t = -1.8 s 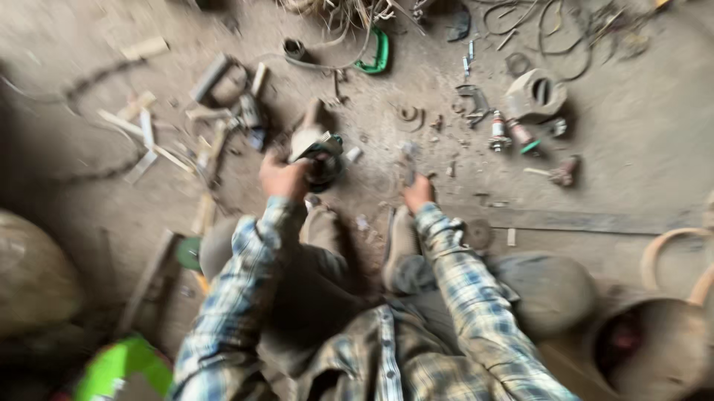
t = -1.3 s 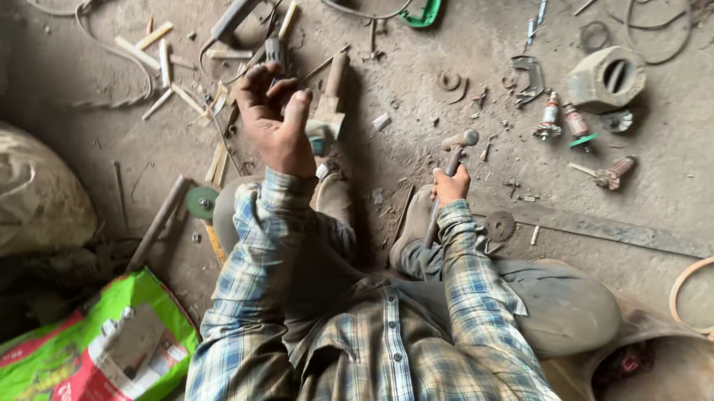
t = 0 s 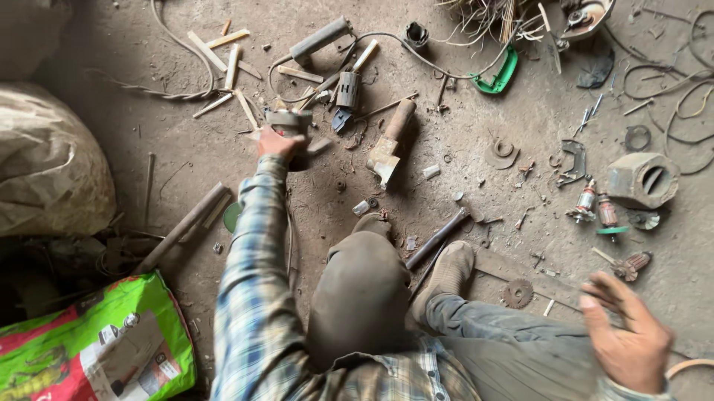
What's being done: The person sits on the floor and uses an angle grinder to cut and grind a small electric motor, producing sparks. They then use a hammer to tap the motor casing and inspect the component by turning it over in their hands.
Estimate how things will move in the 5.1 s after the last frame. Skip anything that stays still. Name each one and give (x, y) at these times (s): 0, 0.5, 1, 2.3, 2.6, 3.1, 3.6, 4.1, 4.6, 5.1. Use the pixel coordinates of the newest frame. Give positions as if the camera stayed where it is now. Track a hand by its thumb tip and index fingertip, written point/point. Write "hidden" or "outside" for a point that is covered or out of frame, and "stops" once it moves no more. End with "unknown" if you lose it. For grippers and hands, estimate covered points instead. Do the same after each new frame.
green electric motor: (289, 129) (485, 203) (534, 240) (513, 299) (513, 300) (506, 299) (502, 298) (522, 281) (552, 289) (526, 284)
left hand: (311, 136)/(289, 125) (468, 190)/(501, 171) (528, 228)/(533, 230) (487, 244)/(511, 259) (490, 247)/(513, 269) (486, 251)/(509, 272) (486, 252)/(502, 272) (486, 246)/(500, 249) (533, 316)/(510, 235) (500, 274)/(484, 228)
right hand: (580, 293)/(596, 271) (513, 350)/(672, 267) (525, 310)/(623, 267) (471, 331)/(644, 357) (468, 331)/(636, 338) (467, 334)/(615, 321) (465, 335)/(610, 323) (523, 328)/(667, 289) (625, 311)/(675, 261) (590, 290)/(601, 251)

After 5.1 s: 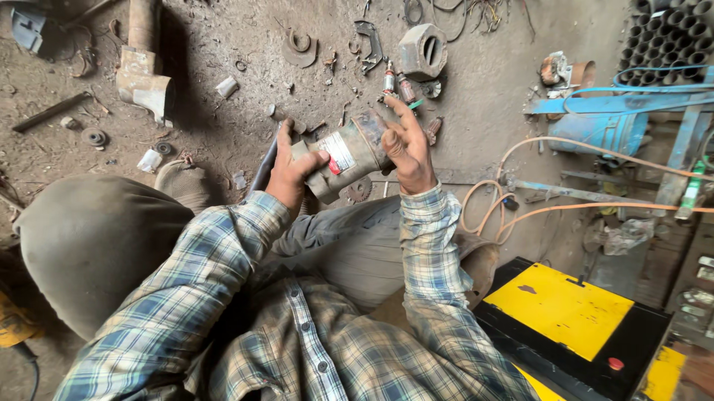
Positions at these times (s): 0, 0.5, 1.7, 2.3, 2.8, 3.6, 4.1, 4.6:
green electric motor: (347, 156) (315, 138) (237, 142) (263, 177) (275, 148) (237, 125) (241, 136) (241, 136)
left hand: (318, 156)/(291, 118) (292, 138)/(257, 122) (208, 143)/(159, 115) (246, 185)/(207, 159) (285, 185)/(245, 142) (241, 149)/(209, 105) (270, 94)/(273, 88) (442, 157)/(438, 157)
right hand: (387, 135)/(389, 98) (393, 132)/(418, 87) (402, 170)/(426, 112) (484, 253)/(504, 216) (419, 188)/(440, 162) (418, 181)/(438, 159) (409, 178)/(425, 162) (385, 166)/(394, 151)

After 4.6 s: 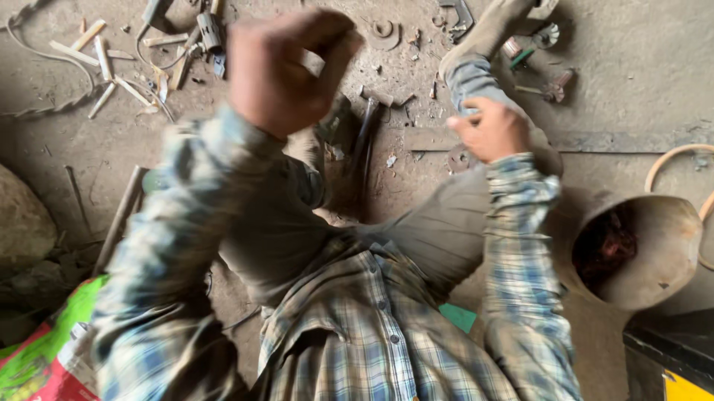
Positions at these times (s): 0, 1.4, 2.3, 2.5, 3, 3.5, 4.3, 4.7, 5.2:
metal hammer: (366, 125) (366, 125) (366, 125) (366, 125) (366, 125) (366, 125) (358, 117) (366, 67) (348, 177)
long thin metal rod: (366, 173) (369, 120) (296, 139) (298, 149) (293, 151) (291, 149) (303, 149) (323, 135) (328, 151)
left hand: (345, 34)/(347, 38) (316, 114)/(315, 78) (317, 138)/(319, 133) (306, 146)/(312, 131) (301, 144)/(302, 135) (299, 145)/(302, 132) (312, 142)/(312, 132) (325, 137)/(333, 124) (333, 154)/(336, 137)
right hand: (450, 121)/(466, 104) (370, 103)/(380, 88) (391, 121)/(386, 123) (373, 146)/(374, 145) (356, 152)/(367, 145) (357, 157)/(368, 151) (362, 151)/(368, 146) (384, 118)/(384, 112) (361, 211)/(349, 211)

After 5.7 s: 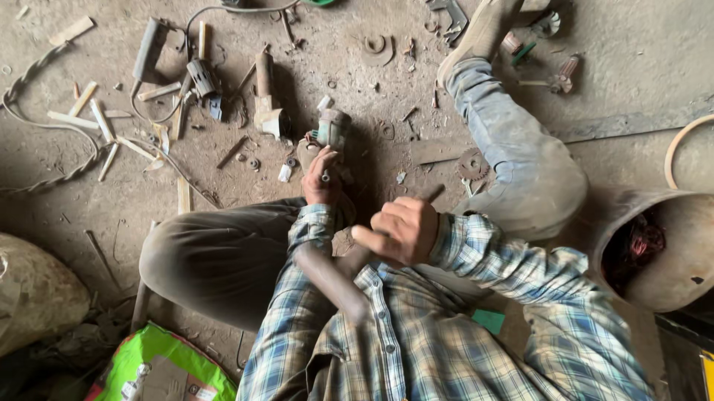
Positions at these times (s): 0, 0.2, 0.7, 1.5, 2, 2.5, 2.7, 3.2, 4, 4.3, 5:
metal hammer: (353, 262) (362, 196) (369, 182) (479, 101) (476, 89) (467, 92) (468, 93) (470, 101) (421, 128) (442, 126) (430, 168)
long thin metal rod: (326, 173) (327, 166) (309, 168) (358, 107) (361, 107) (362, 105) (361, 104) (361, 103) (350, 97) (351, 94) (364, 141)
left hand: (332, 168)/(338, 155) (329, 167)/(332, 153) (316, 155)/(312, 142) (389, 125)/(397, 115) (383, 120)/(391, 111) (383, 116)/(392, 103) (383, 117)/(391, 105) (387, 115)/(392, 108) (377, 105)/(380, 96) (379, 102)/(383, 91) (383, 178)/(388, 168)
right hand: (367, 241)/(361, 223) (373, 192)/(368, 180) (370, 183)/(380, 176) (456, 121)/(462, 115) (449, 115)/(457, 104) (445, 116)/(451, 111) (445, 115)/(451, 111) (449, 122)/(453, 111) (413, 149)/(416, 143) (425, 147)/(430, 139) (393, 162)/(397, 149)

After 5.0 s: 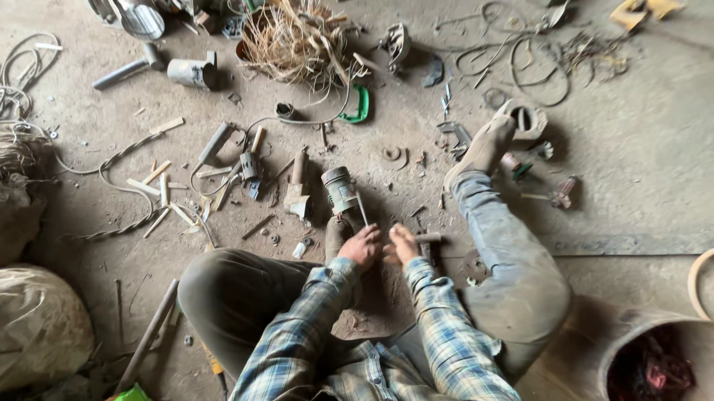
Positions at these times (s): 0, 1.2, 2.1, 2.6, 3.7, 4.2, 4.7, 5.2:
green electric motor: (340, 189) (342, 177) (358, 186) (347, 190) (359, 194) stops
metal hammer: (426, 247) (426, 247) (426, 247) (426, 247) (427, 241) (436, 247) (434, 248) (422, 207)
long thin metal rod: (365, 217) (460, 184) (436, 192) (420, 197) (367, 225) (360, 218) (360, 214) (362, 211)
left hand: (377, 251)/(383, 243) (349, 177)/(333, 185) (353, 196)/(346, 185) (349, 204)/(330, 176) (373, 237)/(378, 229) (364, 226)/(365, 227) (364, 223)/(367, 220) (364, 217)/(367, 214)
right hand: (388, 239)/(393, 228) (464, 200)/(474, 176) (438, 209)/(438, 193) (421, 209)/(418, 206) (422, 251)/(428, 246) (429, 260)/(442, 252) (429, 259)/(439, 253) (418, 218)/(427, 212)

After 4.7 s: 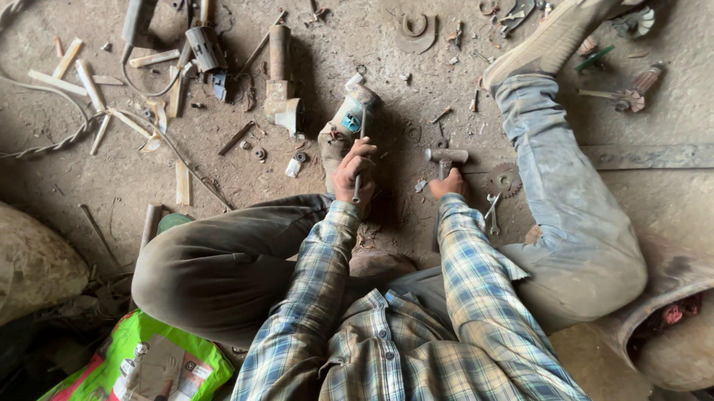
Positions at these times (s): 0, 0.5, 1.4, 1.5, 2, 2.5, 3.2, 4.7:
metal hammer: (445, 167) (442, 138) (378, 268) (381, 252) (376, 229) (394, 221) (423, 186) (448, 200)
long thin metal rod: (359, 156) (364, 151) (363, 147) (364, 144) (362, 143) (366, 127) (323, 125) (413, 197)
left hand: (365, 167)/(369, 166) (366, 161)/(370, 160) (364, 163)/(368, 159) (364, 164)/(366, 163) (362, 161)/(367, 158) (368, 162)/(374, 154) (327, 151)/(321, 141) (372, 237)/(341, 195)
right hand: (438, 181)/(450, 172) (436, 153)/(448, 145) (373, 268)/(381, 240) (374, 241)/(382, 226) (383, 218)/(389, 219) (396, 217)/(404, 214) (437, 205)/(441, 190) (426, 203)/(428, 190)

